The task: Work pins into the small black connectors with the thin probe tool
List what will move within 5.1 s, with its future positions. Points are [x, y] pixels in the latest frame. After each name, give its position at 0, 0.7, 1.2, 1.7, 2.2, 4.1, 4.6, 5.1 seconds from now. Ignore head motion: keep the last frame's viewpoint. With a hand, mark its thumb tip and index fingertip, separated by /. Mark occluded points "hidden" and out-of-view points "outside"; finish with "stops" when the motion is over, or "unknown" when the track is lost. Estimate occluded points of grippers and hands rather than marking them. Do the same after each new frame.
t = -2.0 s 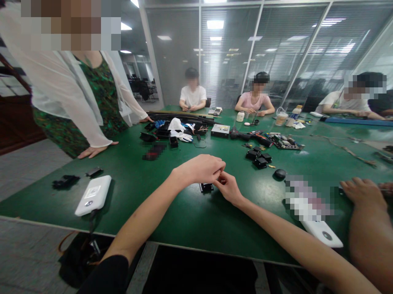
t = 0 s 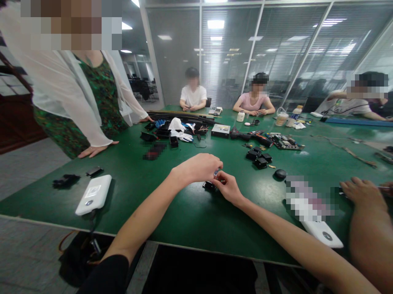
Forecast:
right hand: [211, 180]/[215, 182] [213, 179]/[214, 183] [214, 179]/[213, 185] [213, 179]/[215, 180] [215, 179]/[213, 182] [358, 165]/[360, 191] unknown

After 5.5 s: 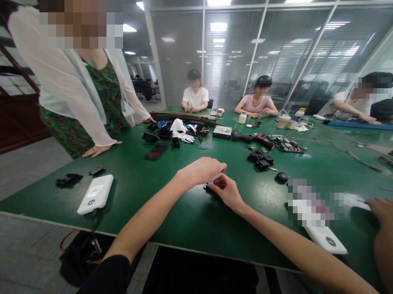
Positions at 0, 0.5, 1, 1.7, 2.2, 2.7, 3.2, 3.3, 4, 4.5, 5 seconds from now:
right hand: [210, 185]/[214, 182] [213, 180]/[215, 182] [215, 180]/[213, 182] stops

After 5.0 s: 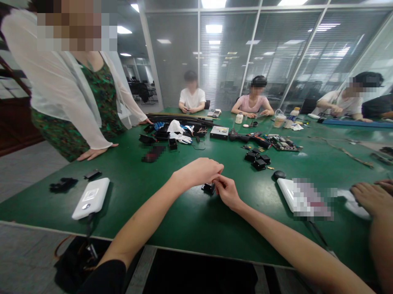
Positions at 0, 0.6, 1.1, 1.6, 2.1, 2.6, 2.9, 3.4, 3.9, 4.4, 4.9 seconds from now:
right hand: [213, 180]/[211, 183] [213, 180]/[212, 181] [210, 181]/[213, 180] [211, 181]/[211, 180] [212, 180]/[210, 182] [212, 180]/[211, 183] [211, 181]/[211, 179] [268, 178]/[265, 178] [301, 176]/[299, 173] [209, 180]/[211, 179] [213, 179]/[211, 182]

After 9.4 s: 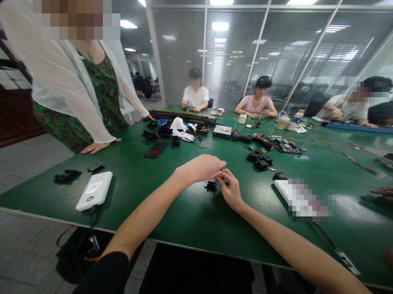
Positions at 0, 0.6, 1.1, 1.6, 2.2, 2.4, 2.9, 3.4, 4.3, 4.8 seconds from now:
left hand: [223, 173]/[219, 171] [224, 173]/[219, 171] [224, 173]/[219, 171] [222, 173]/[218, 170] [222, 172]/[218, 170] [222, 172]/[218, 170] [222, 172]/[217, 171] [222, 172]/[217, 170] [219, 169]/[216, 169] [215, 169]/[214, 169]

